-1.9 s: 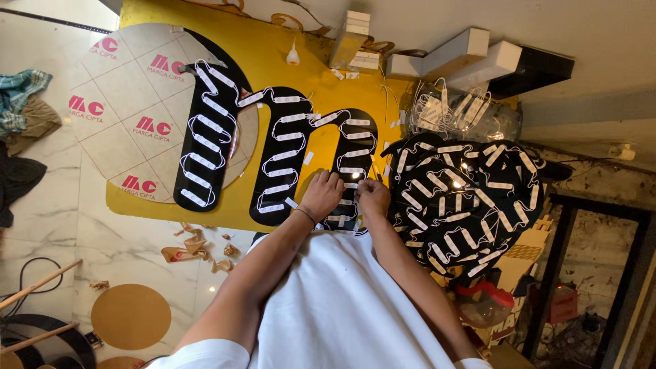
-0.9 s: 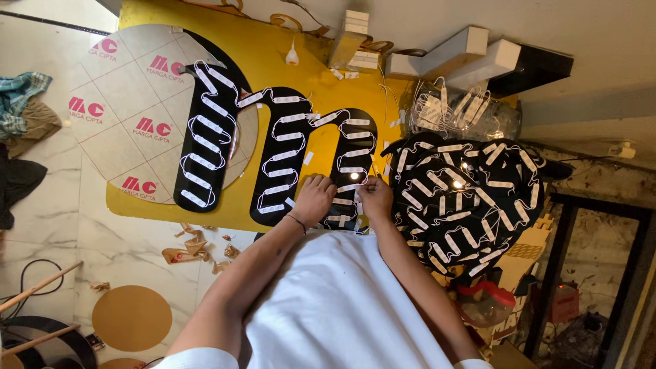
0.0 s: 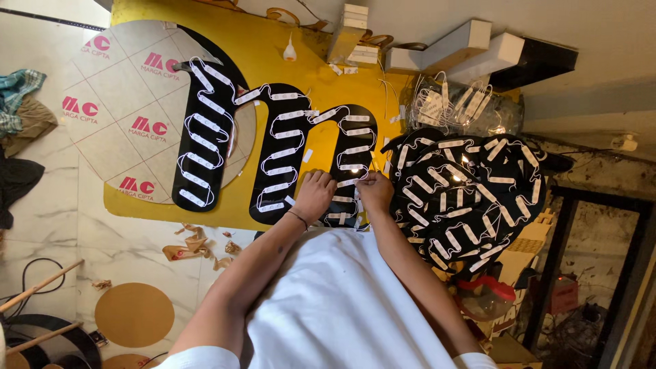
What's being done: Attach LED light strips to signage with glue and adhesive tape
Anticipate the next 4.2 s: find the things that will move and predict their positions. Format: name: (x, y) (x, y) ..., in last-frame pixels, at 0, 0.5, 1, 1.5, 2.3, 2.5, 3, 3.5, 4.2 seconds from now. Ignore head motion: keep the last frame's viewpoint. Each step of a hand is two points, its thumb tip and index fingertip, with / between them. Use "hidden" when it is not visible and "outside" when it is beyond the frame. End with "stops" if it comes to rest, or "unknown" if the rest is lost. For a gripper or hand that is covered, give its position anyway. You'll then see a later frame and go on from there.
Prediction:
left hand: (338, 184)/(331, 186) (339, 185)/(332, 187) (340, 184)/(332, 186) (339, 186)/(332, 187) (339, 186)/(332, 186) (339, 184)/(332, 186) (339, 186)/(333, 186) (338, 186)/(334, 185) (342, 184)/(344, 162)
right hand: (355, 183)/(361, 179) (356, 182)/(358, 183) (358, 182)/(359, 183) (358, 181)/(360, 182) (358, 181)/(360, 182) (359, 180)/(362, 182) (360, 180)/(362, 182) (357, 180)/(361, 182) (362, 166)/(364, 164)

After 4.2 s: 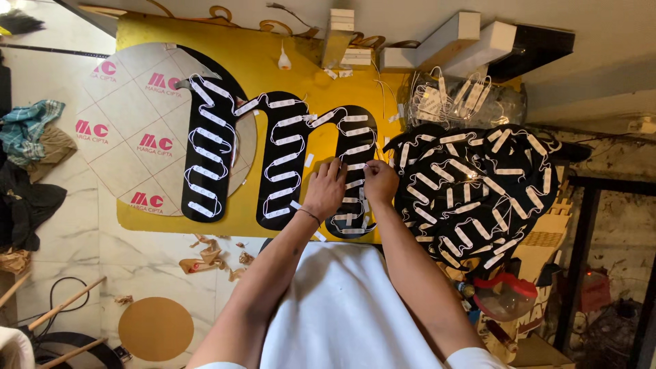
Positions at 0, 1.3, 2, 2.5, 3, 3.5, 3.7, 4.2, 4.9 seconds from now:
left hand: (345, 187)/(346, 165) (336, 209)/(336, 196) stops
right hand: (365, 168)/(367, 165) (359, 205)/(361, 197) (357, 204)/(363, 205) stops

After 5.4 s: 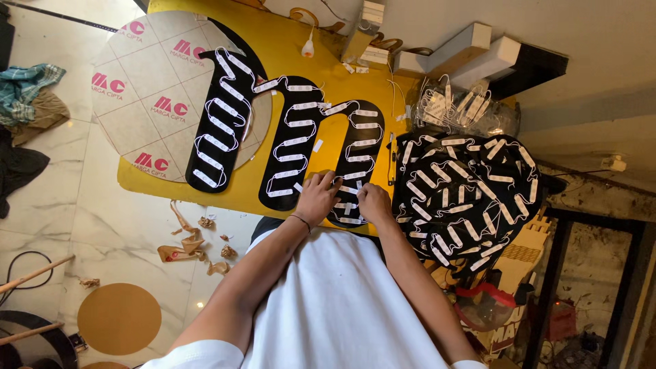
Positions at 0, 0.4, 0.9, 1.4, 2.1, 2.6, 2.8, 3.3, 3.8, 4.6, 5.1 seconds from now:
left hand: (338, 199)/(341, 182) (339, 199)/(341, 181) (338, 200)/(341, 181) (339, 199)/(341, 181) (339, 199)/(341, 181) (343, 188)/(339, 186) (343, 189)/(338, 189) (346, 188)/(337, 191) (346, 189)/(342, 189) (350, 190)/(340, 195) (347, 190)/(339, 197)
right hand: (360, 192)/(361, 195) (361, 193)/(360, 195) (360, 193)/(360, 195) (360, 193)/(360, 196) (358, 195)/(359, 197) (359, 200)/(359, 200) (366, 193)/(364, 190) (362, 190)/(364, 189) (377, 216)/(375, 206) (358, 192)/(359, 190) (359, 190)/(362, 187)

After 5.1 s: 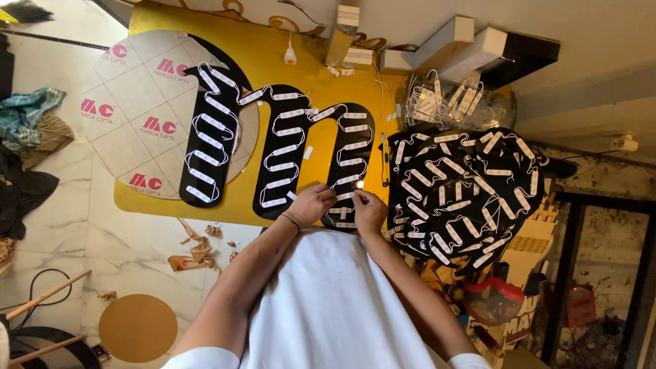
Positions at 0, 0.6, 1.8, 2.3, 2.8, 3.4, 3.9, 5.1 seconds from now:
left hand: (337, 196)/(330, 203) (335, 198)/(332, 205) (330, 211)/(336, 199) (264, 235)/(264, 233) (237, 286)/(234, 281) (319, 237)/(314, 206) (290, 264)/(289, 255) (220, 246)/(227, 234)
right hand: (351, 194)/(354, 191) (353, 192)/(355, 190) (352, 191)/(359, 192) (369, 232)/(371, 233) (355, 213)/(353, 193) (365, 216)/(363, 206) (369, 219)/(371, 208) (365, 211)/(372, 201)

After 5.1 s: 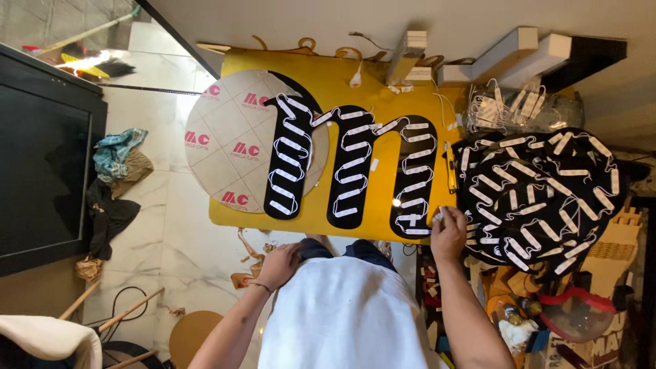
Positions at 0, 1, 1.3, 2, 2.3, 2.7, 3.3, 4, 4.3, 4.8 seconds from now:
black letter m sign panel: (353, 164) (353, 164) (353, 164) (353, 164) (353, 164) (355, 164) (338, 163) (322, 149) (325, 145) (334, 144)
string of white LED modules: (353, 164) (353, 164) (353, 164) (353, 164) (353, 164) (355, 163) (338, 163) (322, 149) (325, 145) (334, 144)
small white glue bottle: (356, 78) (356, 78) (356, 78) (356, 78) (356, 78) (356, 78) (356, 78) (357, 82) (392, 105) (442, 218)
white tape backing scrap: (374, 164) (374, 164) (374, 164) (358, 245) hidden hidden hidden hidden hidden hidden
left hand: (298, 255)/(303, 244) (245, 266)/(244, 263) (237, 267)/(236, 263) (226, 263)/(230, 260) (260, 200)/(259, 191) (288, 179)/(267, 174) (257, 176)/(253, 181) (247, 202)/(233, 191) (266, 227)/(246, 212) (386, 203)/(394, 181)
right hand: (434, 219)/(442, 208) (369, 243)/(368, 236) (375, 180)/(381, 162) (350, 240)/(347, 236) (397, 230)/(397, 225) (411, 216)/(431, 203) (415, 196)/(418, 193) (354, 77)/(358, 79) (382, 97)/(381, 96) (437, 218)/(439, 211)

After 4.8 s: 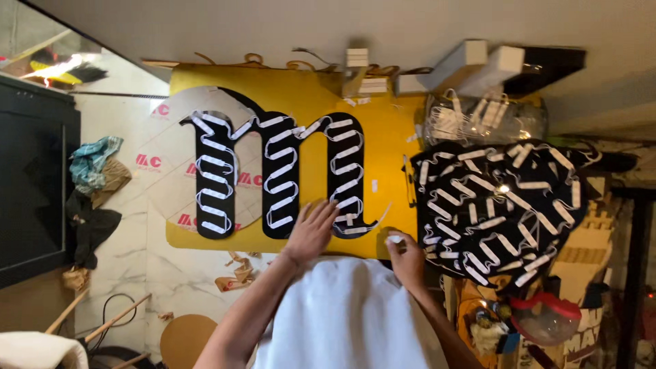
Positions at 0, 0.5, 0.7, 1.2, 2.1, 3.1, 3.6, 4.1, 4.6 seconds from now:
small white glue bottle: (396, 240) (393, 229) (399, 224) (401, 225) (369, 238) (392, 233) (370, 246) (352, 250) (355, 241)
left hand: (335, 230)/(340, 208) (336, 249)/(338, 223) (317, 259)/(312, 234) (330, 259)/(332, 234) (346, 262)/(346, 237) (347, 263)/(345, 237) (349, 259)/(346, 233) (341, 264)/(341, 240) (340, 263)/(342, 236)
right hand: (388, 242)/(391, 234) (387, 233)/(391, 228) (392, 225)/(398, 231) (392, 227)/(402, 234) (364, 242)/(363, 235) (384, 238)/(386, 224) (365, 252)/(364, 232) (346, 256)/(346, 246) (344, 249)/(349, 244)

